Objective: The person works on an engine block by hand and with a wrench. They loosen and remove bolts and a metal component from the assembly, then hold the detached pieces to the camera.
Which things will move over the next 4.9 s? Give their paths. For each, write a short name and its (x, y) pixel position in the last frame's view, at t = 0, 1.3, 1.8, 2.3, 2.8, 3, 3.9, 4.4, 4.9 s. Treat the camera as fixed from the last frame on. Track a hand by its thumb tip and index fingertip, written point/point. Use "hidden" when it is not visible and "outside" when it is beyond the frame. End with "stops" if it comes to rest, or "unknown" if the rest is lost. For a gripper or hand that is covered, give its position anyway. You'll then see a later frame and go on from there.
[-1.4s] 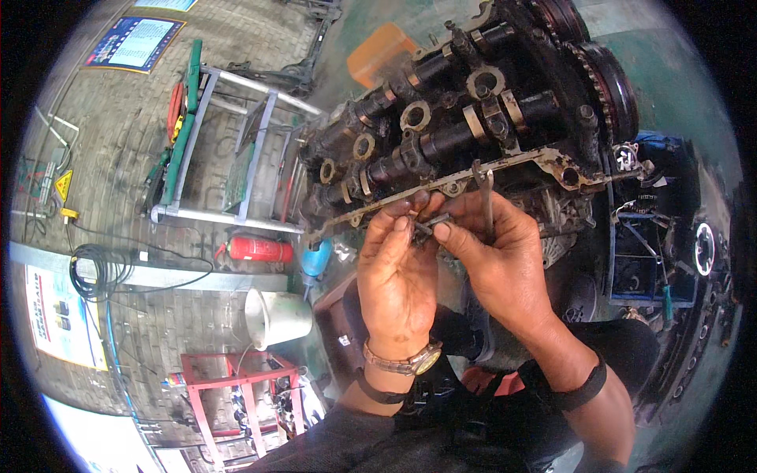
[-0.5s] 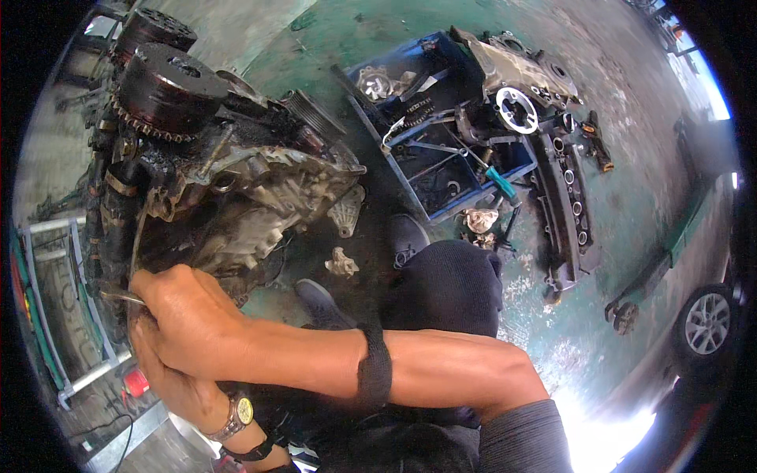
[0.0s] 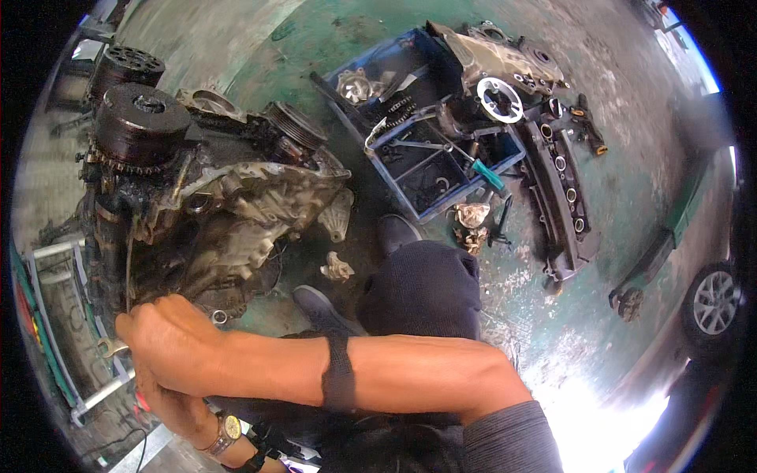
metal combination wrench: (166, 333) (176, 333) (175, 330) (162, 325) (179, 316) (179, 312) (186, 300) (179, 299) (176, 303)
bunch of dark bolts: hidden hidden hidden (177, 351) (178, 342) (179, 341) (174, 337) (169, 336) (168, 341)
left hand: (160, 359)/(159, 335) (149, 360)/(148, 344) (148, 355)/(153, 339) (168, 351)/(165, 333) (173, 346)/(171, 330) (177, 345)/(172, 328) (170, 348)/(158, 328) (170, 350)/(150, 330) (170, 353)/(150, 336)
right hand: (146, 349)/(148, 335) (155, 355)/(154, 343) (158, 349)/(155, 336) (167, 333)/(171, 323) (174, 333)/(183, 322) (175, 334)/(189, 324) (175, 323)/(182, 324) (168, 324)/(179, 326) (166, 328)/(178, 330)

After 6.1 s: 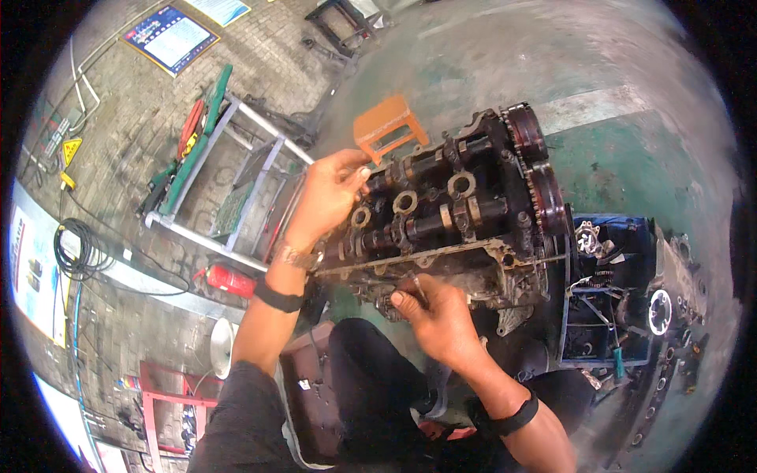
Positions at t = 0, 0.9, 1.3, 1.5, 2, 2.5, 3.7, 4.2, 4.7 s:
metal combination wrench: (421, 292) (409, 296) (417, 294) (435, 285) (452, 284) (454, 283) (459, 280) stops
bunch of dark bolts: (389, 306) (388, 304) (393, 300) (402, 297) (403, 297) (405, 297) (410, 291) stops
long dark bolt: (368, 180) (391, 163) (371, 153) (364, 171) (414, 272) stops
left hand: (367, 174)/(369, 162) (387, 155)/(385, 158) (369, 147)/(368, 141) (353, 175)/(355, 166) (398, 279)/(393, 256) (396, 284)/(392, 263) (390, 281)/(390, 260) (387, 280)/(392, 266) (388, 282)/(393, 266)
right hand: (397, 296)/(404, 297) (392, 300)/(404, 299) (398, 297)/(412, 296) (402, 290)/(410, 287) (411, 293)/(415, 285) (410, 295)/(417, 288) (417, 289)/(421, 280) stops

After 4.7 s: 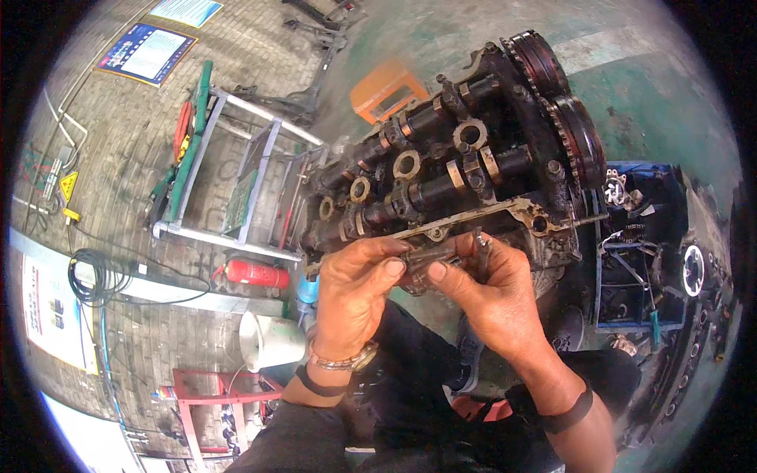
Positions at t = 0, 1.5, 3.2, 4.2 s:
bunch of dark bolts: (420, 272) (429, 278) (444, 274) (433, 273)
left hand: (395, 264)/(398, 244) (416, 269)/(407, 248) (431, 265)/(432, 240) (442, 110)/(442, 92)
right hand: (431, 269)/(433, 259) (433, 267)/(442, 263) (447, 252)/(448, 255) (437, 252)/(442, 260)

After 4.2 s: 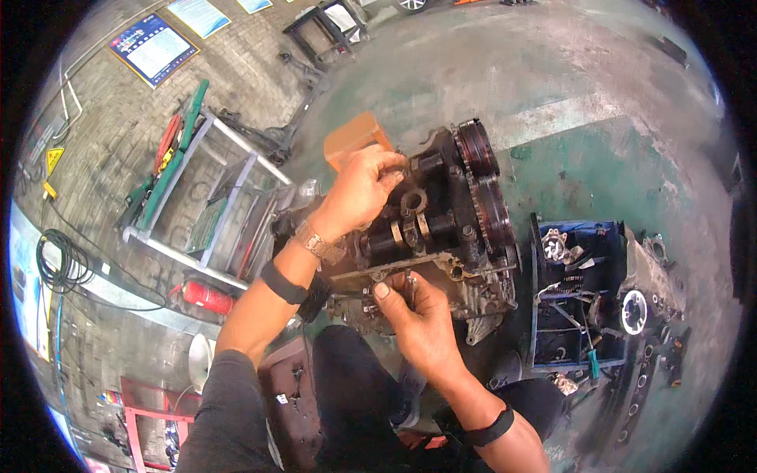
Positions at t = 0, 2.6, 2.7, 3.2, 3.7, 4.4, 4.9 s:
metal combination wrench: (412, 290) hidden hidden (398, 282) (390, 281) (386, 279) (384, 275)
bunch of dark bolts: (374, 304) hidden hidden (365, 300) (363, 302) (361, 300) (359, 297)
long dark bolt: (406, 169) hidden hidden (402, 162) (399, 159) (394, 157) (393, 154)
right hand: (378, 288)/(382, 296) (353, 277)/(363, 265) (356, 282)/(364, 268) (374, 284)/(380, 288) stops

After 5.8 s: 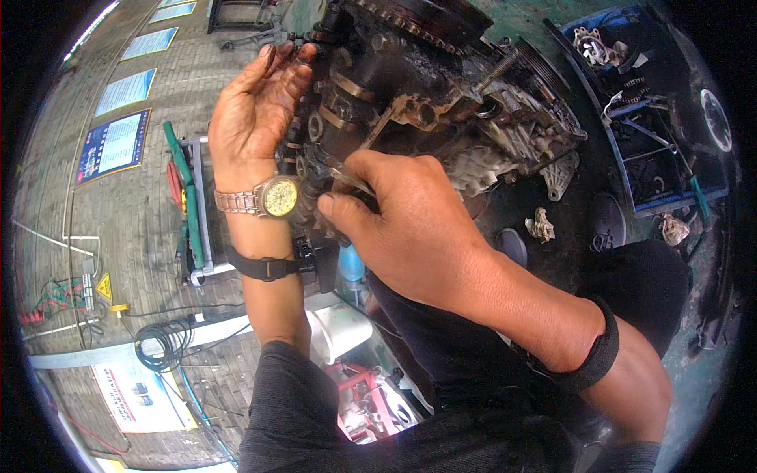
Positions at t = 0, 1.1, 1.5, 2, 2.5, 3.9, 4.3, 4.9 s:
metal combination wrench: (349, 180) (339, 176) (337, 177) (337, 174) (334, 176) stops
left hand: (260, 52)/(281, 51) (299, 50)/(298, 35) (298, 46)/(294, 39) (299, 44)/(293, 36) (288, 43)/(287, 42) (291, 41)/(285, 39) (296, 43)/(290, 41) (274, 44)/(269, 48)
right hand: (339, 197)/(361, 203) (337, 198)/(354, 197) (335, 199)/(352, 201) (338, 195)/(356, 198) stops

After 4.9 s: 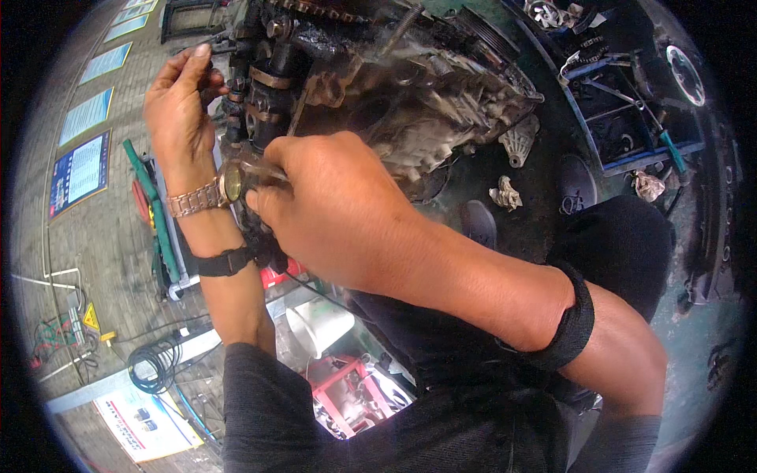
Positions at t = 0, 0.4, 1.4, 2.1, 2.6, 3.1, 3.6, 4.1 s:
metal combination wrench: (265, 174) (279, 171) (289, 158) (284, 166) (278, 169) (300, 162) (268, 165) (251, 162)
bunch of dark bolts: hidden (261, 226) (258, 217) (258, 225) (257, 225) (280, 212) hidden hidden
long dark bolt: (219, 48) (159, 165) (244, 189) hidden hidden hidden hidden hidden
left hand: (205, 50)/(202, 54) (143, 174)/(148, 164) (230, 211)/(221, 187) (229, 212)/(229, 189) (227, 216)/(232, 186) (190, 105)/(196, 94) (216, 44)/(214, 32) (209, 39)/(208, 41)
right hand: (270, 190)/(288, 187) (265, 193)/(292, 190) (256, 184)/(279, 183) (256, 194)/(289, 188) (250, 193)/(285, 193) (267, 184)/(297, 186) (261, 185)/(284, 174) (263, 189)/(284, 188)

